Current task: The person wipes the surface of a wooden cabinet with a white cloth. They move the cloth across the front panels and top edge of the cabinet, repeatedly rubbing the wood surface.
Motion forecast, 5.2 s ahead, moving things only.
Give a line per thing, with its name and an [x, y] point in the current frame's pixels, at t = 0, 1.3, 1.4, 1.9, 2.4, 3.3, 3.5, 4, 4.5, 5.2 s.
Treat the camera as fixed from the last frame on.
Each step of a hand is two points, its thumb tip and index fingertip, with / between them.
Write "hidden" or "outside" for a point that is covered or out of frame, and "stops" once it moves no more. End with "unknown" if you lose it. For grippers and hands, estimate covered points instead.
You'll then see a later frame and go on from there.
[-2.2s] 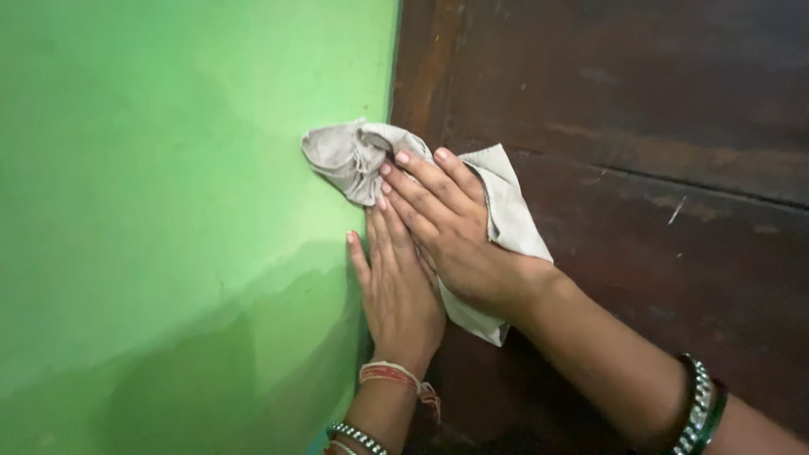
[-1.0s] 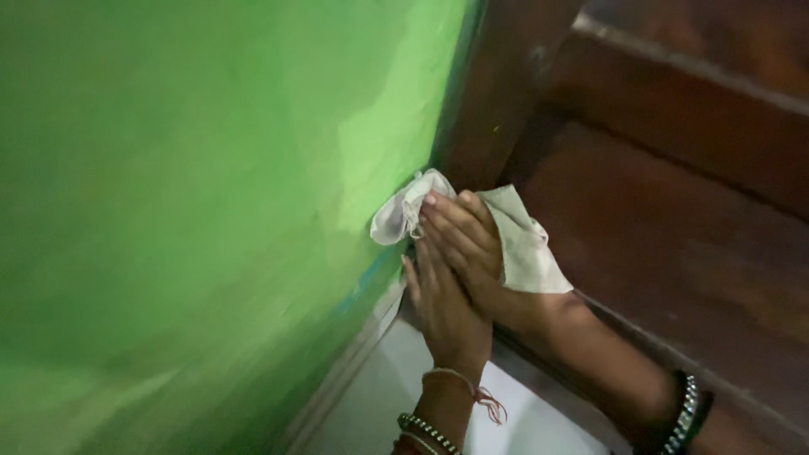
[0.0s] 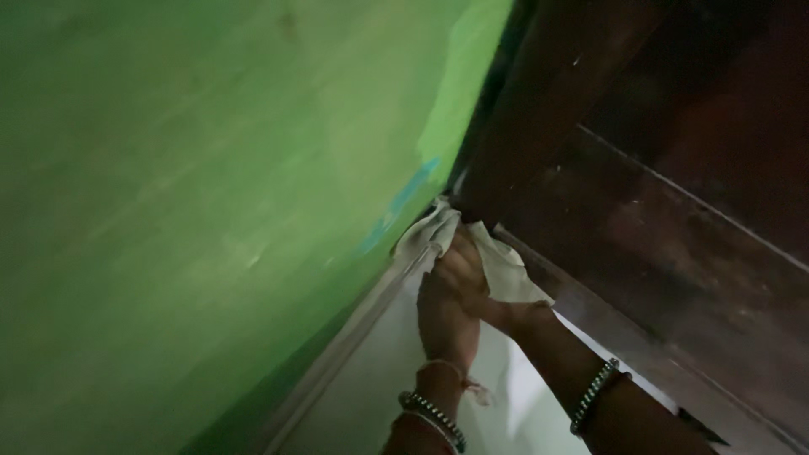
white cloth: [465, 250] [470, 225] [484, 205] [478, 243] [481, 274] [485, 243] [491, 249] [598, 358] [608, 312] [738, 365]
left hand: [471, 269]/[471, 262] [506, 251]/[464, 215] [539, 241]/[460, 197] [514, 260]/[501, 241] [512, 320]/[497, 296] [546, 261]/[518, 233] [538, 265]/[522, 266] [621, 361]/[615, 342] [573, 329]/[571, 313] [720, 388]/[718, 374]
right hand: [447, 272]/[434, 240] [487, 259]/[456, 230] [474, 174]/[527, 135] [482, 283]/[477, 251] [492, 319]/[478, 292] [515, 277]/[483, 243] [511, 278]/[497, 250] [659, 404]/[653, 382] [629, 344]/[632, 339] [774, 432]/[791, 407]

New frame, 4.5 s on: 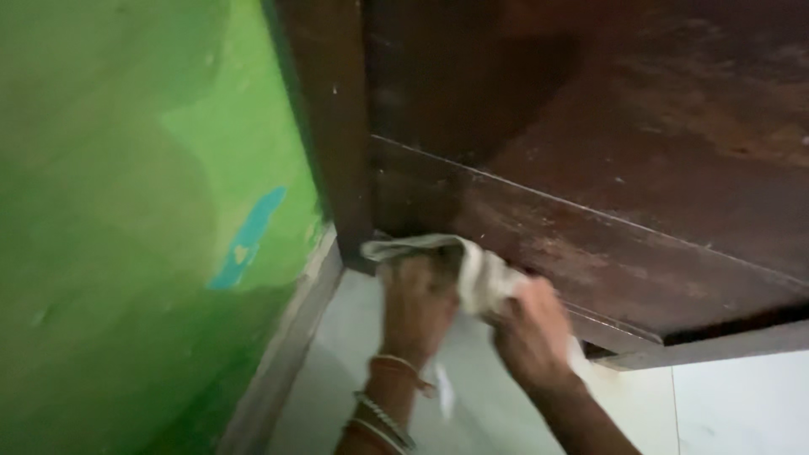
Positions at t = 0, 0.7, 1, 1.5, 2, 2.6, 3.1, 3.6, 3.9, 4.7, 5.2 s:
white cloth: [478, 276] [592, 293] [562, 274] outside outside outside outside hidden outside hidden hidden
left hand: [451, 300]/[448, 285] [577, 320]/[575, 307] [563, 317]/[560, 287] outside outside unknown
right hand: [498, 300]/[502, 295] [632, 345]/[639, 320] [587, 334]/[586, 304] outside outside outside outside unknown

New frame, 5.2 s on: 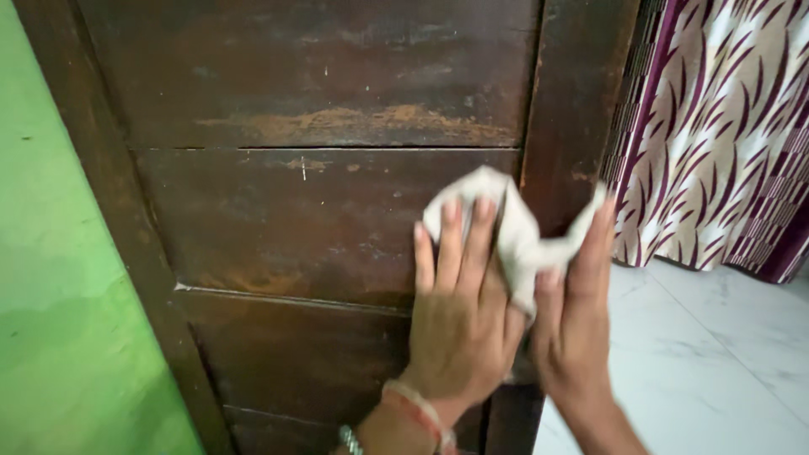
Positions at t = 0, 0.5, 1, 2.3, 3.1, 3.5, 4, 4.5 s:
white cloth: [512, 246] [532, 265] [512, 283] [200, 313] [365, 317] [487, 326] [552, 123] [525, 245]
left hand: [521, 296]/[503, 230] [529, 321]/[524, 247] [504, 343]/[508, 279] [187, 342]/[158, 293] [356, 353]/[329, 294] [483, 373]/[472, 308] [526, 192]/[526, 92] [509, 289]/[514, 208]
right hand: [552, 266]/[607, 206] [552, 312]/[604, 262] [517, 317]/[561, 269] [180, 346]/[168, 296] [362, 354]/[347, 306] [494, 364]/[497, 323] [567, 175]/[570, 97] [526, 287]/[543, 234]

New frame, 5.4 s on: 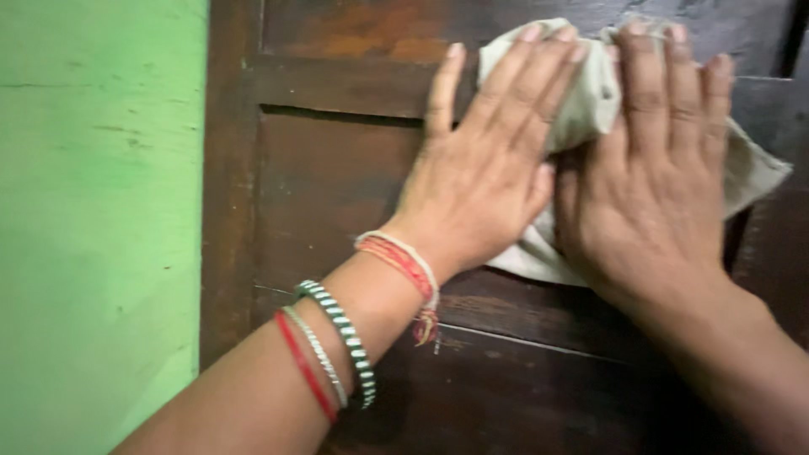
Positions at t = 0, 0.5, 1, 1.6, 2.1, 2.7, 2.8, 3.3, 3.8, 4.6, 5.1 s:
white cloth: [594, 133] [302, 107] [259, 95] [241, 231] [256, 337] [408, 395] [451, 404] [586, 429] [421, 385] [367, 380] outside
left hand: [543, 161]/[573, 47] [269, 121]/[240, 23] [233, 119]/[174, 40] [229, 259]/[184, 203] [253, 361]/[223, 312] [391, 423]/[374, 359] [433, 434]/[414, 367] outside/[567, 409] [390, 429]/[397, 354] [343, 416]/[333, 346] outside/[542, 434]
right hand: [567, 155]/[619, 49] [286, 106]/[286, 12] [221, 104]/[215, 19] [219, 254]/[190, 181] [254, 368]/[232, 306] [403, 438]/[401, 379] [444, 448]/[445, 386] outside/[594, 422] [399, 435]/[415, 369] [350, 429]/[359, 366] outside

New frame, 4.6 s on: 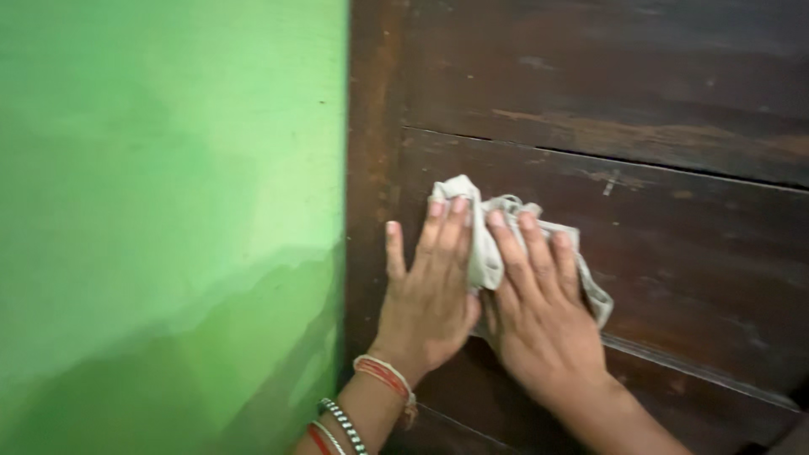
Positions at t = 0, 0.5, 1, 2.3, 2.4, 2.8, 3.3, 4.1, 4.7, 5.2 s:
white cloth: [503, 253] [760, 355] outside outside outside [339, 95] [324, 226] [333, 286] [354, 382] [343, 395]
left hand: [472, 289]/[465, 214] [709, 402]/[748, 322] outside [400, 6]/outside [393, 15]/outside [342, 157]/[284, 80] [358, 313]/[303, 251] [351, 365]/[312, 299] outside/[332, 394] outside/[324, 406]
right hand: [484, 300]/[496, 237] [723, 408]/[763, 353] outside outside outside [303, 127]/[287, 36] [308, 269]/[285, 208] [330, 336]/[292, 274] [365, 440]/[335, 384] [347, 452]/[322, 389]

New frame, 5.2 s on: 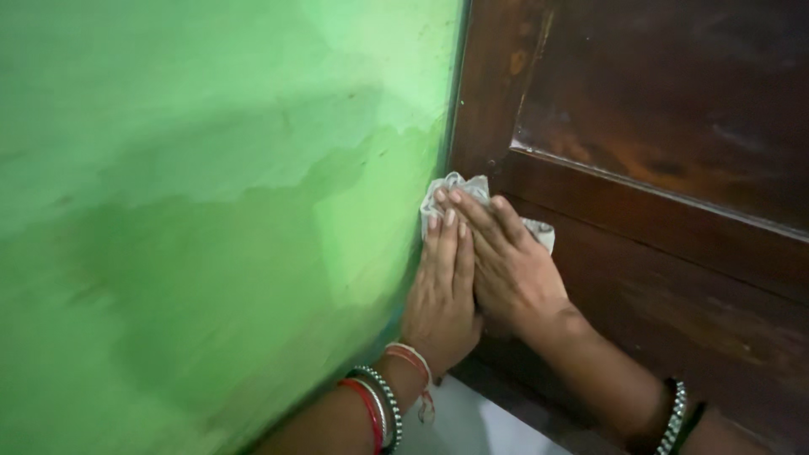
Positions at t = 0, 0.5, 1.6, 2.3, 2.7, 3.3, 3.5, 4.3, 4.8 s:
white cloth: [474, 221] [443, 287] [676, 452] outside outside outside outside outside outside
left hand: [475, 301]/[463, 225] [450, 356]/[430, 293] outside outside outside outside outside outside outside
right hand: [474, 275]/[450, 215] [436, 343]/[416, 289] outside/[652, 441] outside outside outside outside outside outside

